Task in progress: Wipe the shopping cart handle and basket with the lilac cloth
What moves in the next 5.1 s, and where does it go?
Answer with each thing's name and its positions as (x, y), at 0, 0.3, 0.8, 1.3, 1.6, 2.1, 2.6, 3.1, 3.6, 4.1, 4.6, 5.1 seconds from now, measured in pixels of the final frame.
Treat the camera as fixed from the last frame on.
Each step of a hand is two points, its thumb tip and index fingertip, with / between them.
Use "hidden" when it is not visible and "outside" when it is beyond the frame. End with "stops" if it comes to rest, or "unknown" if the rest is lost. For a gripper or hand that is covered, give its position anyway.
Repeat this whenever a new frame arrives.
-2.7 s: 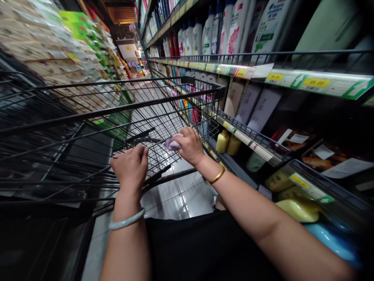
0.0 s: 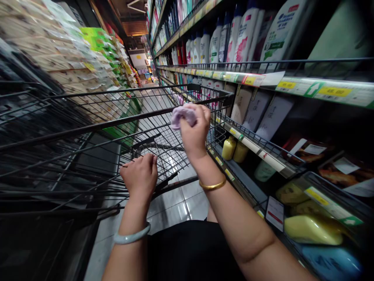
lilac cloth: (183, 117) (150, 131) (154, 131) (171, 136) (175, 132) (174, 134) (171, 139) (168, 141) (167, 140) (167, 145) (165, 147) (165, 149)
right hand: (183, 117)/(181, 106) (152, 129)/(149, 120) (154, 132)/(153, 126) (168, 141)/(167, 137) (176, 136)/(177, 127) (173, 136)/(174, 124) (168, 140)/(169, 134) (165, 143)/(167, 136) (164, 147)/(160, 136) (162, 149)/(162, 143) (163, 151)/(161, 145) (161, 155)/(158, 149)

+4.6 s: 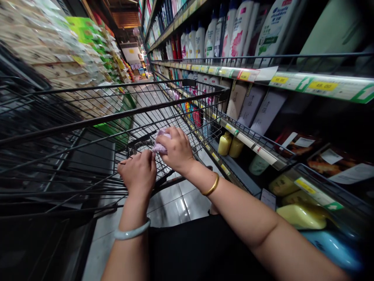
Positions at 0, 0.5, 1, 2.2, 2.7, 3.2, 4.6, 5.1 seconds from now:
lilac cloth: (161, 142) (161, 144) (162, 141) (163, 142) (164, 140) (169, 136) (169, 136) (160, 144)
right hand: (159, 146)/(156, 140) (157, 150)/(154, 145) (158, 147)/(154, 142) (159, 147)/(157, 141) (159, 145)/(158, 139) (162, 139)/(163, 132) (165, 136)/(165, 131) (156, 149)/(154, 145)

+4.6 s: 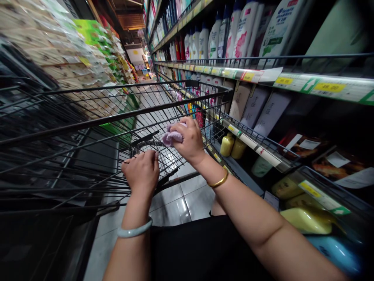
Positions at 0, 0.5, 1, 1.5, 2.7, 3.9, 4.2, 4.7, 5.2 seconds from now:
lilac cloth: (172, 136) (163, 144) (166, 142) (171, 135) (159, 149) (170, 136) (173, 135) (167, 136) (165, 139)
right hand: (168, 136)/(168, 131) (159, 149)/(157, 144) (162, 145)/(160, 140) (165, 139)/(165, 134) (156, 153)/(155, 148) (167, 138)/(166, 133) (170, 137)/(168, 132) (163, 139)/(163, 134) (161, 143)/(159, 137)

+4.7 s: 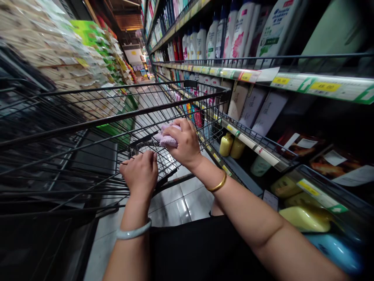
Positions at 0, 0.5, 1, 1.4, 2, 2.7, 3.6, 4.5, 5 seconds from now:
lilac cloth: (166, 137) (164, 140) (170, 136) (170, 135) (172, 133) (156, 150) (157, 145) (160, 138) (151, 144)
right hand: (162, 140)/(161, 134) (159, 143)/(157, 138) (167, 138)/(166, 133) (168, 136)/(167, 132) (169, 133)/(169, 129) (152, 155)/(151, 150) (153, 150)/(151, 145) (156, 144)/(155, 137) (149, 152)/(145, 144)

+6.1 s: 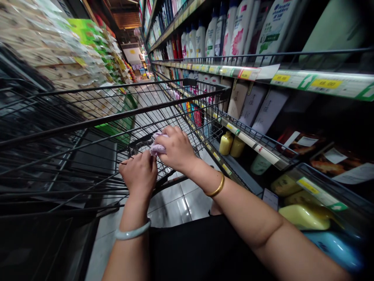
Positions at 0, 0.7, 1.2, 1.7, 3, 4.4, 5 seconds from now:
lilac cloth: (158, 145) (162, 140) (165, 139) (167, 136) (164, 134) (159, 142) (160, 138)
right hand: (156, 148)/(155, 143) (159, 143)/(157, 137) (164, 140)/(162, 134) (164, 136)/(165, 131) (161, 138)/(161, 133) (158, 144)/(156, 140) (157, 140)/(158, 134)

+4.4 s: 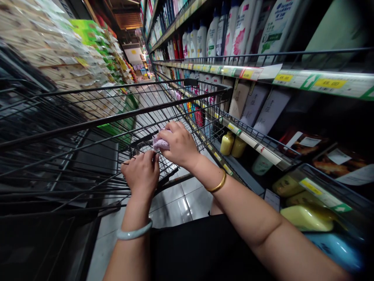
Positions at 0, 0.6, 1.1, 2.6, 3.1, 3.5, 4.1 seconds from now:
left hand: (156, 155)/(153, 159) (157, 155)/(152, 159) (157, 155)/(153, 159) (157, 156)/(153, 159) (157, 155)/(153, 159) (156, 155)/(152, 159) (158, 159)/(149, 152)

